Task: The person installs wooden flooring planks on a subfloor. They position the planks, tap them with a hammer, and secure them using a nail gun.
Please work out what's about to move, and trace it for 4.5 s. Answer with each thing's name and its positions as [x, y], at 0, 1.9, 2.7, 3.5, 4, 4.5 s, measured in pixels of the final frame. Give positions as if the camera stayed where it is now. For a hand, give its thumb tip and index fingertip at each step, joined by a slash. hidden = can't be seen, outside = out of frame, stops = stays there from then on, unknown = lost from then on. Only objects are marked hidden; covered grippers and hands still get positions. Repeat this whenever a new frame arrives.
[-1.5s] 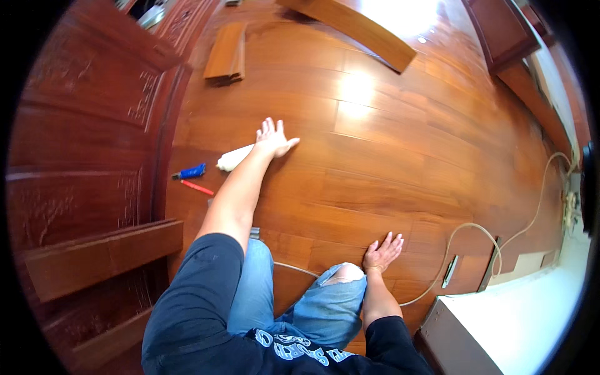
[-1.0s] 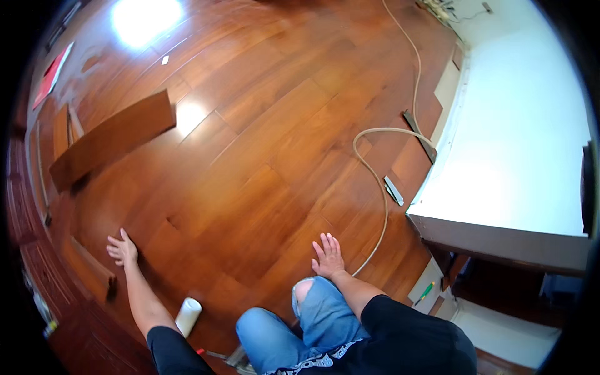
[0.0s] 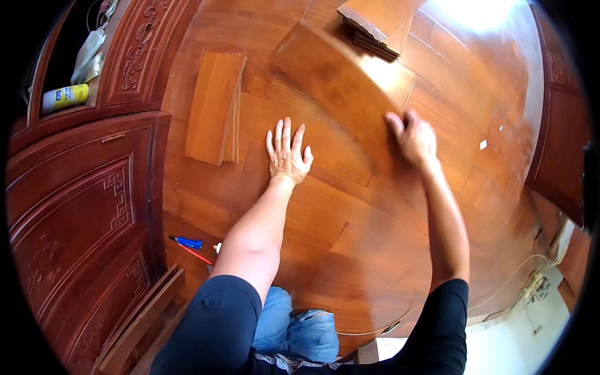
long wooden floor plank: [347, 98] [400, 128] stops
stack of short wooden planks: [377, 23] [409, 84] [327, 374] outside [334, 356] [355, 332]
left hand: [307, 149]/[301, 125] [315, 148]/[308, 125] [343, 268]/[347, 252] outside [343, 364]/[342, 350] [366, 341]/[365, 325]
right hand: [389, 114]/[406, 121] [435, 96]/[419, 84] outside/[323, 370] outside [328, 359]/[331, 353] [339, 336]/[339, 327]

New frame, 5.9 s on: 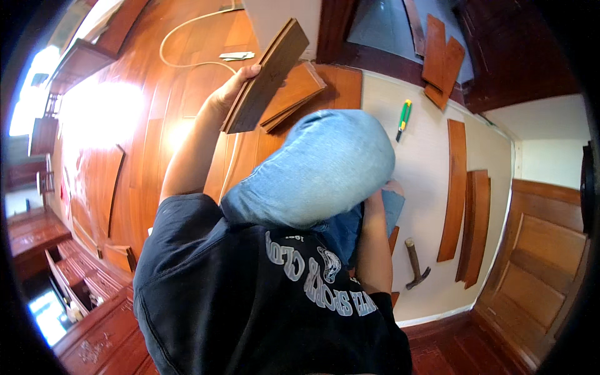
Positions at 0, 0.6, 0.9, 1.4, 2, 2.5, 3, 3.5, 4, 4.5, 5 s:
short wooden floor plank: [266, 77] [397, 134] [436, 160] [429, 157] stops
short wooden floor plank: hidden hidden hidden [308, 82] [418, 77] [379, 90] [372, 113] [372, 117] [369, 119] [374, 121] [372, 111]
claw hammer: [414, 263] [414, 263] [414, 263] [414, 263] [414, 263] [414, 263] [414, 263] [414, 263] [414, 263] [408, 283] [452, 236]
left hand: [256, 65]/[282, 66] [376, 141]/[407, 146] [367, 117]/[378, 92] [300, 108]/[303, 72] [409, 53]/[432, 88] [370, 73]/[365, 73] [364, 97]/[352, 97] [388, 103]/[388, 99] [392, 114]/[389, 110] [381, 106]/[378, 101] [389, 104]/[386, 101]
right hand: [372, 156]/[369, 150] [421, 164]/[413, 159] [439, 186]/[435, 186] [433, 196]/[433, 201] [408, 203]/[421, 201] [386, 119]/[390, 112] [384, 126]/[389, 125] [384, 130]/[389, 128] [385, 135]/[390, 130] [407, 267]/[402, 270] [451, 234]/[453, 230]

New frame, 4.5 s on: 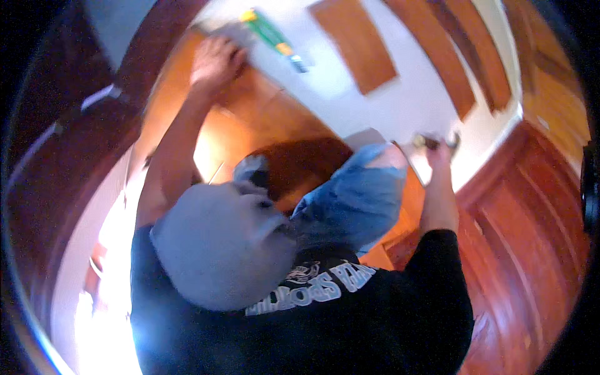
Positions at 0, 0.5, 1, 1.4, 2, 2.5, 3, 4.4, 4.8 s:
short wooden floor plank: [246, 82] [230, 88] [242, 82] [245, 85] [247, 82] [247, 87] [235, 69] stops
claw hammer: [437, 143] [459, 130] [307, 44] [316, 45] [329, 68] [330, 76] [356, 60] [344, 66] [338, 63]
left hand: [228, 58]/[219, 54] [232, 55]/[225, 54] [231, 46]/[226, 54] [233, 51]/[228, 55] [229, 50]/[226, 55] [232, 52]/[227, 57] [239, 109]/[241, 92] [261, 134]/[264, 114] [254, 143]/[263, 123]
right hand: [425, 129]/[423, 131] [457, 130]/[455, 117] [320, 57]/[327, 40] [311, 53]/[314, 37] [323, 80]/[326, 64] [325, 86]/[328, 69] [351, 66]/[354, 47] [335, 77]/[338, 62] [311, 73]/[313, 59]

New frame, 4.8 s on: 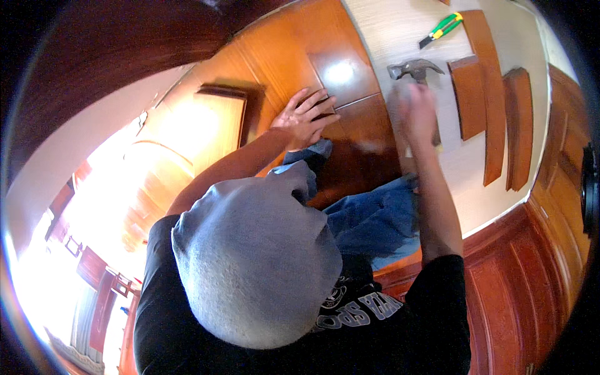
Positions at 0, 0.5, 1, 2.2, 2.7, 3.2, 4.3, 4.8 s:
silver pneumatic nail gun: hidden hidden [294, 281] [316, 282] [474, 285] [441, 44] [418, 58] [420, 93]
left hand: [318, 131]/[338, 116] [278, 150]/[288, 137] [239, 97]/[249, 83] [279, 169]/[279, 160] [353, 5]/[358, 0] [366, 0]/outside [375, 13]/[392, 1] [370, 1]/outside
right hand: [403, 95]/[410, 85] [414, 149]/[416, 149] [332, 255]/[333, 254] [320, 273]/[326, 275] [458, 282]/[458, 277] [422, 79]/[409, 70] [397, 72]/[392, 71] [395, 107]/[391, 98]

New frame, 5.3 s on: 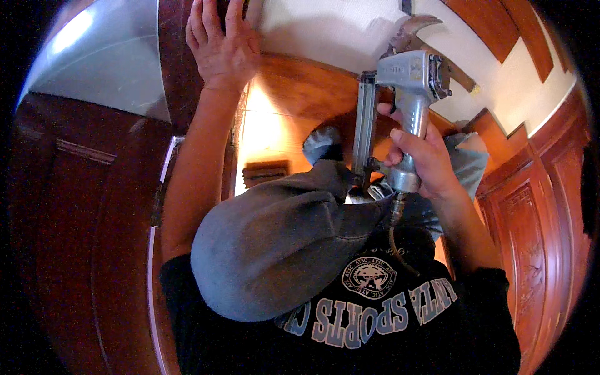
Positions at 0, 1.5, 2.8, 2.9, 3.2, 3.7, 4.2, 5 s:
silver pneumatic nail gun: [405, 108] [444, 193] [445, 166] [445, 169] [449, 177] stops
long wooden floor plank: hidden hidden hidden hidden hidden [44, 110] [96, 27] [69, 81]
left hand: [247, 20]/outside outside outside outside outside [113, 51]/[118, 38] [147, 19]/outside outside
right hand: [395, 132]/[390, 108] [433, 192]/[449, 191] [451, 164]/[460, 171] [454, 167]/[462, 175] [460, 174]/[474, 179] [423, 123]/[442, 108] [428, 103]/[443, 89] [398, 118]/[407, 102]

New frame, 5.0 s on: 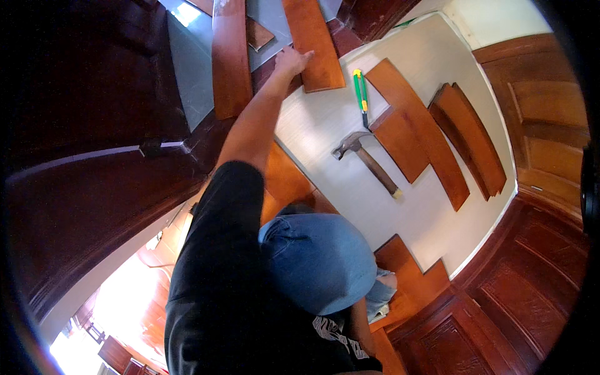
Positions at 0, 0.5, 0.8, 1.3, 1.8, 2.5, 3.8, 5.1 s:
claw hammer: [370, 164] [370, 164] [370, 164] [370, 164] [370, 164] [370, 164] [395, 145] [400, 205]
long wooden floor plank: [314, 42] [290, 43] [266, 87] [292, 95] [344, 185] [344, 186] [330, 172] [335, 193]
left hand: [310, 53]/[283, 51] [275, 45]/[271, 49] [276, 105]/[297, 107] [324, 130]/[350, 135] [257, 98]/[260, 95] [264, 104]/[262, 102] [262, 108]/[257, 106] [295, 192]/[299, 162]
right hand: [353, 255]/[363, 245] [352, 255]/[361, 245] [353, 216]/[373, 196] [340, 206]/[345, 183] [378, 216]/[382, 213] [378, 210]/[383, 208] [391, 162]/[402, 157] [406, 226]/[410, 209]

